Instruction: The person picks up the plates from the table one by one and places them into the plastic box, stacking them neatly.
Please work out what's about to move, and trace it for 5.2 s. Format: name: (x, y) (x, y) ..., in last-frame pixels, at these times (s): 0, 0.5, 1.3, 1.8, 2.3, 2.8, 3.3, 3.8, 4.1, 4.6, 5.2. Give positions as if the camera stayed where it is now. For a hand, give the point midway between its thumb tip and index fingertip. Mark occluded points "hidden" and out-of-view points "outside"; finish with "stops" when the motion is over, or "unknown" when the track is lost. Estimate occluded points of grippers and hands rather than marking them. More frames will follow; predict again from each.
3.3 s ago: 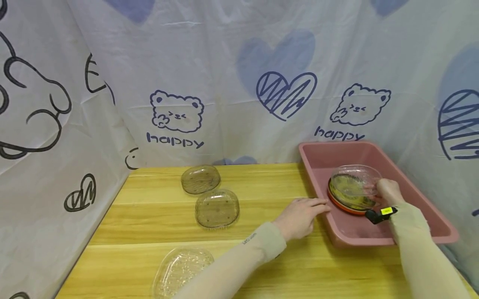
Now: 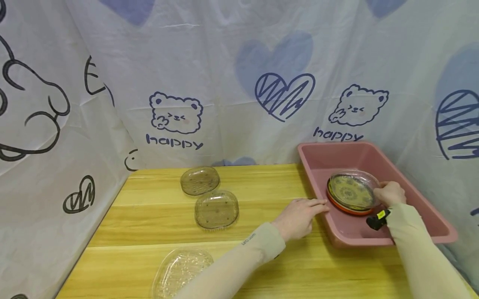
left hand: (314, 209) (313, 209) (313, 209) (302, 203) (264, 200) (229, 216) (201, 238) (188, 252) (187, 250) (186, 245) (183, 236)
right hand: (370, 187) (369, 184) (368, 185) (363, 175) (333, 158) (284, 170) (249, 196) (236, 210) (234, 213) stops

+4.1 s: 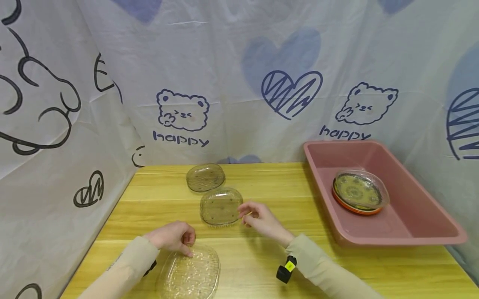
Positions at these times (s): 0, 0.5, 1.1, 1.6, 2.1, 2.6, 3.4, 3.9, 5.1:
clear plastic plate: (189, 273) (189, 270) (189, 261) (188, 253) (187, 243) (198, 233) (238, 209) (249, 196) (261, 192)
left hand: (192, 246) (192, 241) (189, 232) (188, 227) (188, 220) (193, 210) (222, 193) (229, 186) (241, 190)
right hand: (239, 211) (239, 214) (238, 212) (237, 213) (239, 213) (244, 212) (259, 198) (266, 192) (271, 194)

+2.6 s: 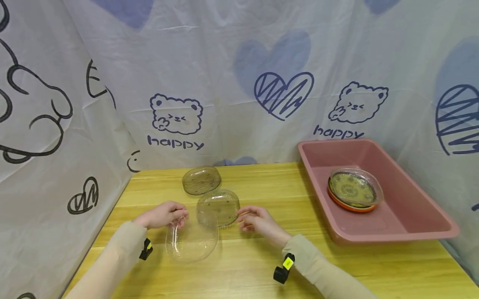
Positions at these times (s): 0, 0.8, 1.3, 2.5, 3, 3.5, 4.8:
clear plastic plate: (192, 235) (231, 210) (242, 197) (254, 192) (256, 194) (260, 192) (303, 163)
left hand: (189, 213) (217, 195) (224, 188) (236, 192) (240, 193) (239, 190) (279, 190)
right hand: (240, 213) (254, 199) (262, 193) (267, 195) (269, 195) (273, 192) (311, 166)

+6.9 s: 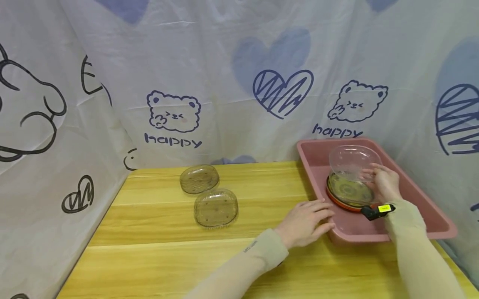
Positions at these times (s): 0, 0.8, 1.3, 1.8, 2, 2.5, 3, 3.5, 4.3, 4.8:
clear plastic plate: (356, 165) (356, 175) (356, 178) (355, 182) (354, 183) (354, 184) stops
right hand: (361, 166) (368, 171) (367, 175) unknown

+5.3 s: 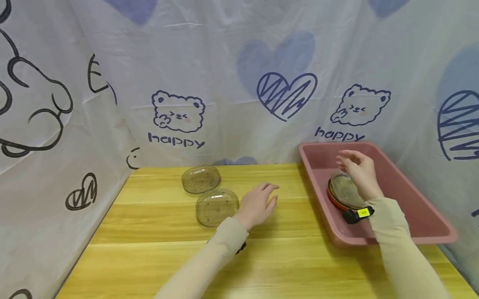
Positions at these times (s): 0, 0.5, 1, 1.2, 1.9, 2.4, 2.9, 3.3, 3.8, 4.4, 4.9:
smoky translucent plate: (217, 207) (217, 207) (217, 207) (217, 207) (218, 207) (220, 208) (223, 209) (226, 212) (230, 211) (233, 209) (239, 200)
left hand: (275, 189) (230, 185) (206, 191) (203, 194) (204, 199) (204, 203) (206, 205) (210, 202) (213, 196) (217, 197) (219, 188)
right hand: (333, 155) (289, 158) (258, 177) (254, 181) (248, 190) (245, 195) (246, 196) (249, 195) (250, 194) (256, 193) (261, 189)

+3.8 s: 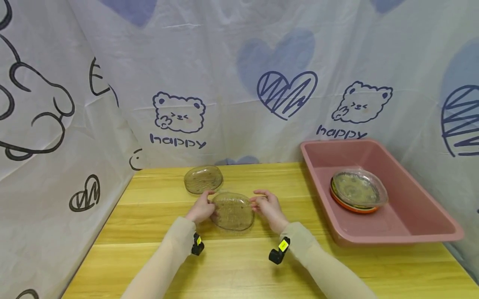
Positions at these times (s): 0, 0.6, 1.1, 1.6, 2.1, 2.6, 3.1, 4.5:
smoky translucent plate: (231, 211) (235, 209) (240, 200) (246, 189) (250, 188) (253, 190) (256, 190) (290, 159)
left hand: (215, 196) (218, 197) (220, 188) (225, 179) (228, 179) (232, 182) (233, 182) (269, 179)
right hand: (252, 194) (257, 193) (263, 189) (264, 181) (265, 180) (267, 184) (269, 185) (305, 158)

